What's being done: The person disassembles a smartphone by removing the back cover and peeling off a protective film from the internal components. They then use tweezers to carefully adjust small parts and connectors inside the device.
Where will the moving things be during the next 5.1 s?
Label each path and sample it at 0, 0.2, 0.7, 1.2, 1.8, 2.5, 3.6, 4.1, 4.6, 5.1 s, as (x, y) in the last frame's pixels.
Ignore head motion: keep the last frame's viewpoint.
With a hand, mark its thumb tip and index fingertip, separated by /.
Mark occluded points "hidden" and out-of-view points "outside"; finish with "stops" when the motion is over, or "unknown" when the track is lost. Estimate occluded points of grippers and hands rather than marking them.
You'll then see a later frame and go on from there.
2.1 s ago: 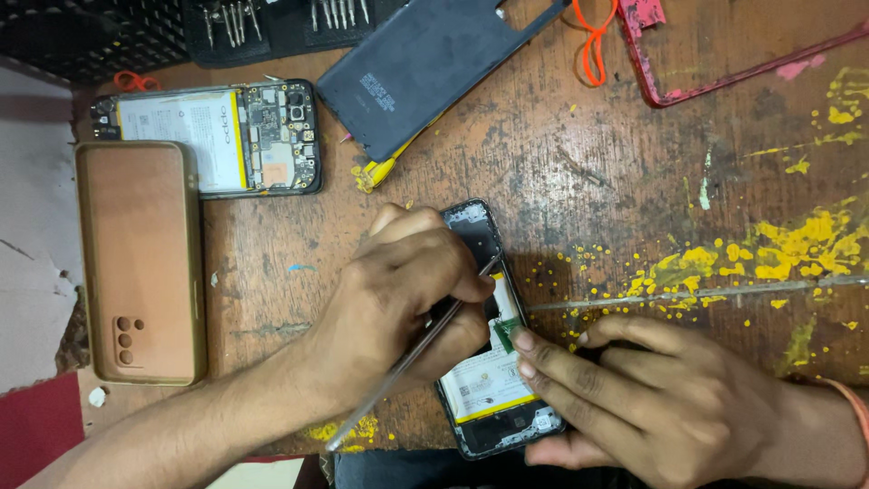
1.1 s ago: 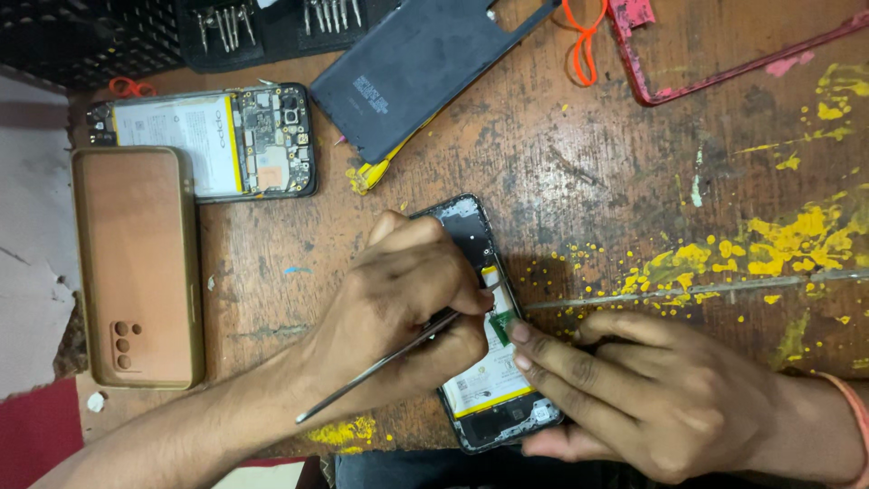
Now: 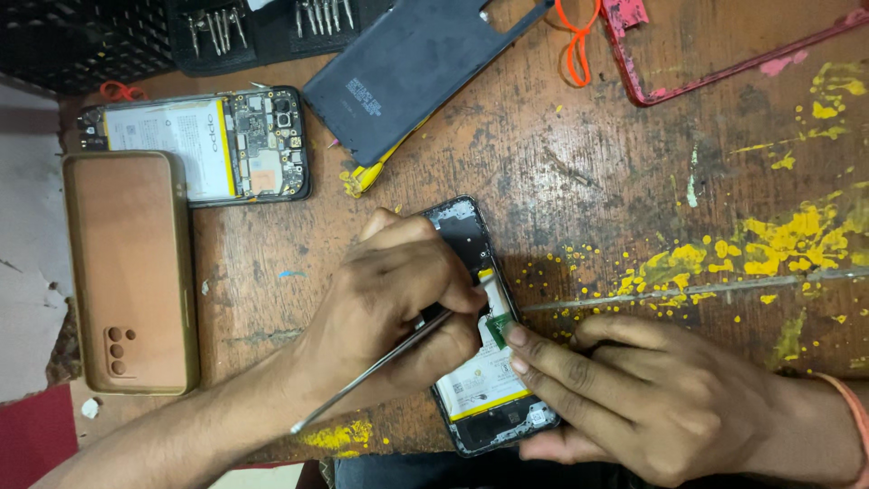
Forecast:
opened black smartphone with green battery tab: (483, 329) (483, 329) (483, 331) (481, 330) (482, 330) (482, 331) (480, 326) (479, 328) (464, 364) (455, 375)
silver metal tweezers: (388, 357) (387, 361) (401, 363) (397, 365) (400, 360) (398, 367) (395, 353) (398, 363) (377, 294) (415, 297)
left hand: (465, 319)/(459, 310) (463, 318)/(461, 311) (466, 323)/(462, 311) (467, 325)/(465, 318) (472, 327)/(464, 322) (471, 333)/(466, 324) (469, 322)/(463, 313) (469, 333)/(463, 319) (434, 236)/(440, 202) (433, 257)/(464, 196)
right hand: (535, 443)/(530, 350) (536, 444)/(532, 351) (533, 447)/(528, 355) (530, 447)/(529, 356) (532, 444)/(528, 356) (532, 450)/(529, 361) (530, 438)/(528, 353) (529, 446)/(524, 355) (535, 308)/(528, 277) (520, 327)/(522, 305)

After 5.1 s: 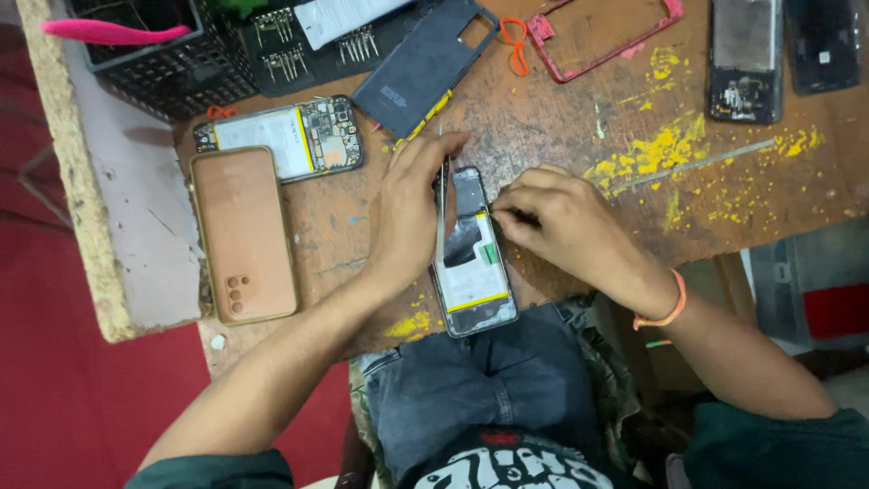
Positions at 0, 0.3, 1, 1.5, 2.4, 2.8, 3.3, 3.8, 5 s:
opened black smartphone with green battery tab: (468, 254) (464, 256) (458, 255) (443, 231) (438, 214) (443, 208) (450, 213) (452, 214) (456, 205)
silver metal tweezers: (440, 204) (444, 205) (418, 203) (351, 193) (428, 182) (439, 189) (439, 190) (437, 190) (443, 183)
left hand: (446, 181)/(462, 136) (443, 185)/(458, 134) (425, 169)/(439, 126) (397, 144)/(399, 121) (441, 173)/(449, 120) (425, 186)/(453, 131) (425, 185)/(453, 137) (442, 172)/(453, 138) (431, 182)/(460, 132)
right hand: (501, 220)/(500, 208) (497, 228)/(493, 211) (498, 233)/(498, 224) (458, 187)/(439, 148) (491, 167)/(499, 153) (489, 162)/(496, 150) (503, 155)/(496, 151) (513, 170)/(505, 166) (529, 187)/(501, 159)

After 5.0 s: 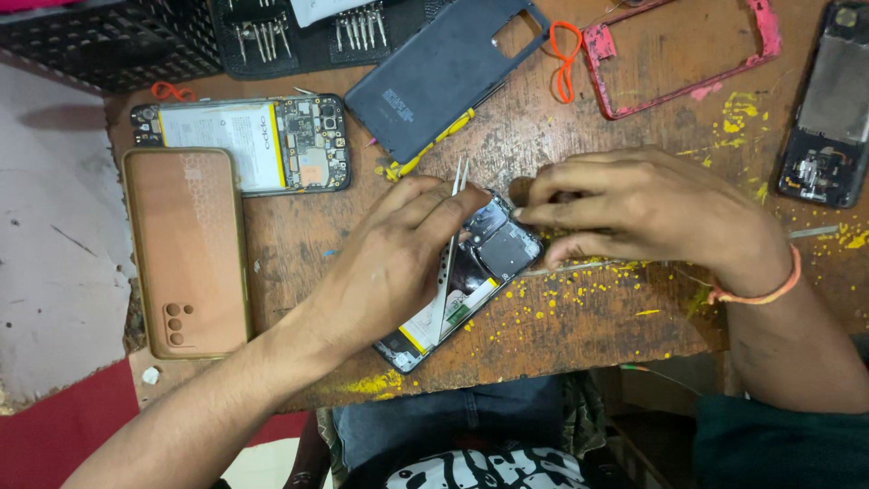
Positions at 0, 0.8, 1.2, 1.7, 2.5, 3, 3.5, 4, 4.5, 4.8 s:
silver metal tweezers: (448, 249) (444, 249) (426, 265) (368, 261) stops
left hand: (432, 245)/(482, 198) (420, 250)/(477, 199) (411, 263)/(458, 223) (543, 340)/(531, 279) (528, 286)/(545, 255) (517, 291)/(543, 255) (519, 298)/(548, 255) (518, 293)/(540, 251) (522, 305)/(547, 260) (528, 308)/(551, 277)
right hand: (552, 273)/(525, 227) (544, 271)/(539, 235) (544, 310)/(488, 180) (550, 306)/(497, 207) (551, 300)/(499, 206) (549, 301)/(497, 210) (548, 301)/(500, 207) (551, 301)/(506, 211) stops

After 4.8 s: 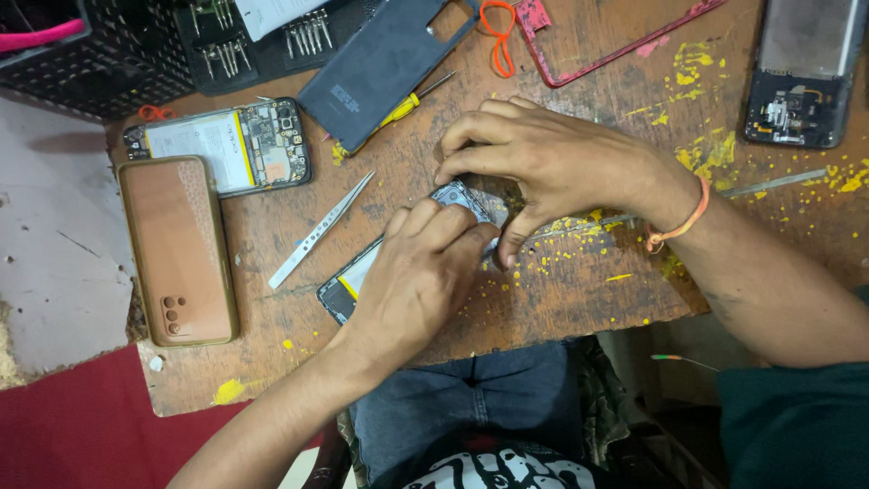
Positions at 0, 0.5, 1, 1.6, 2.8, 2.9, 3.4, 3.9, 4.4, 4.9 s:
left hand: (480, 263)/(495, 229) (476, 267)/(495, 226) (466, 260)/(479, 212) (477, 275)/(493, 233) (466, 257)/(481, 212) (471, 269)/(489, 223) (471, 266)/(488, 222) (507, 283)/(502, 247) (508, 281)/(500, 233) (509, 283)/(503, 233)
right hand: (519, 265)/(448, 176) (520, 259)/(444, 181) (517, 257)/(443, 179) (520, 262)/(446, 182) (521, 260)/(449, 180) (520, 262)/(447, 182) (516, 254)/(442, 186) (499, 226)/(448, 195) stops

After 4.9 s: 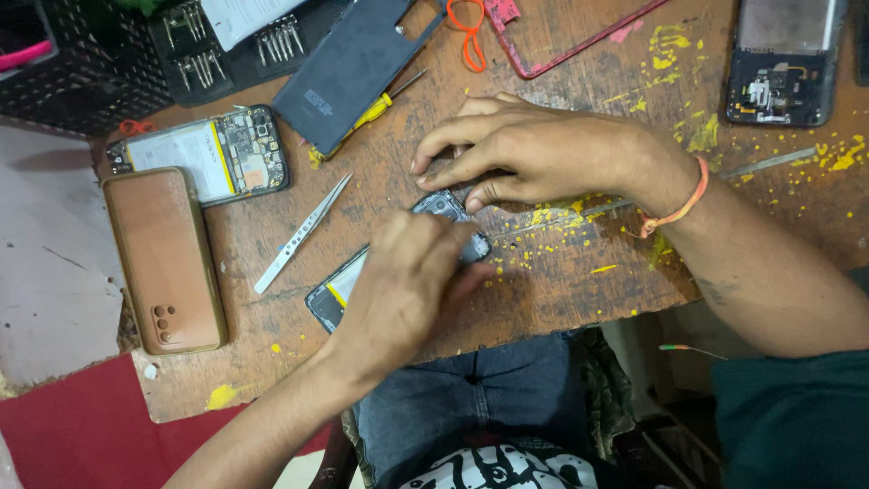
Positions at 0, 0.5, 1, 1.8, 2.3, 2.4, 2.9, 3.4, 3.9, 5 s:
left hand: (486, 275)/(477, 225) (487, 272)/(475, 232) (485, 272)/(473, 233) (485, 280)/(480, 254) (485, 280)/(484, 252) (484, 277)/(476, 241) (485, 278)/(480, 243) (479, 286)/(485, 251) (476, 294)/(488, 263) (484, 287)/(492, 253)

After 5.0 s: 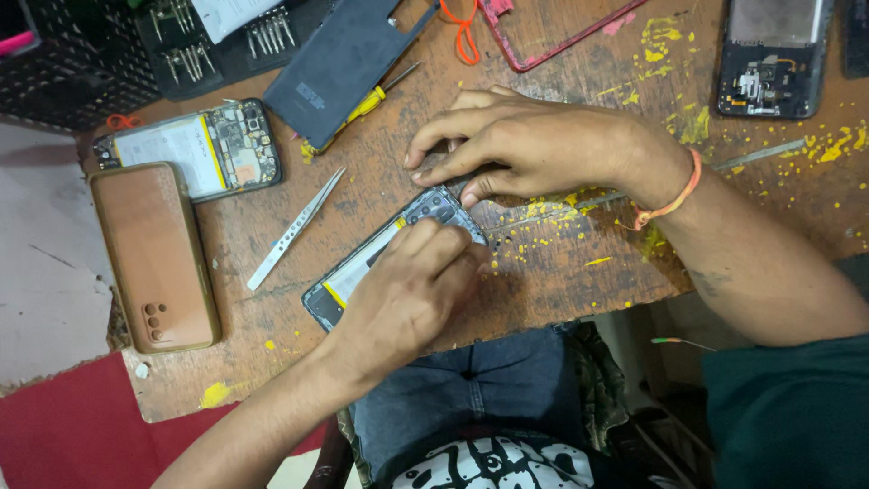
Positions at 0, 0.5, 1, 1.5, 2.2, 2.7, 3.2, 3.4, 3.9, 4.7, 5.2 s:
opened black smartphone with green battery tab: (394, 261) (394, 261) (397, 260) (398, 276) (391, 256) (388, 251) (391, 255) (404, 257) (407, 274) (391, 272) (395, 274)
left hand: (478, 282)/(485, 248) (469, 291)/(483, 260) (477, 285)/(485, 255) (385, 243)/(381, 219) (468, 275)/(440, 187) (467, 273)/(444, 188) (463, 269)/(421, 160) (470, 272)/(437, 153) (462, 327)/(492, 217) (446, 336)/(471, 231) (450, 330)/(469, 226)
right hand: (471, 213)/(414, 188) (471, 215)/(416, 188) (474, 211)/(418, 186) (476, 219)/(426, 182) (497, 255)/(438, 169) (498, 253)/(439, 172) (500, 252)/(440, 169) (507, 254)/(464, 180) (515, 285)/(510, 255) (509, 278)/(504, 262) (508, 282)/(507, 268)

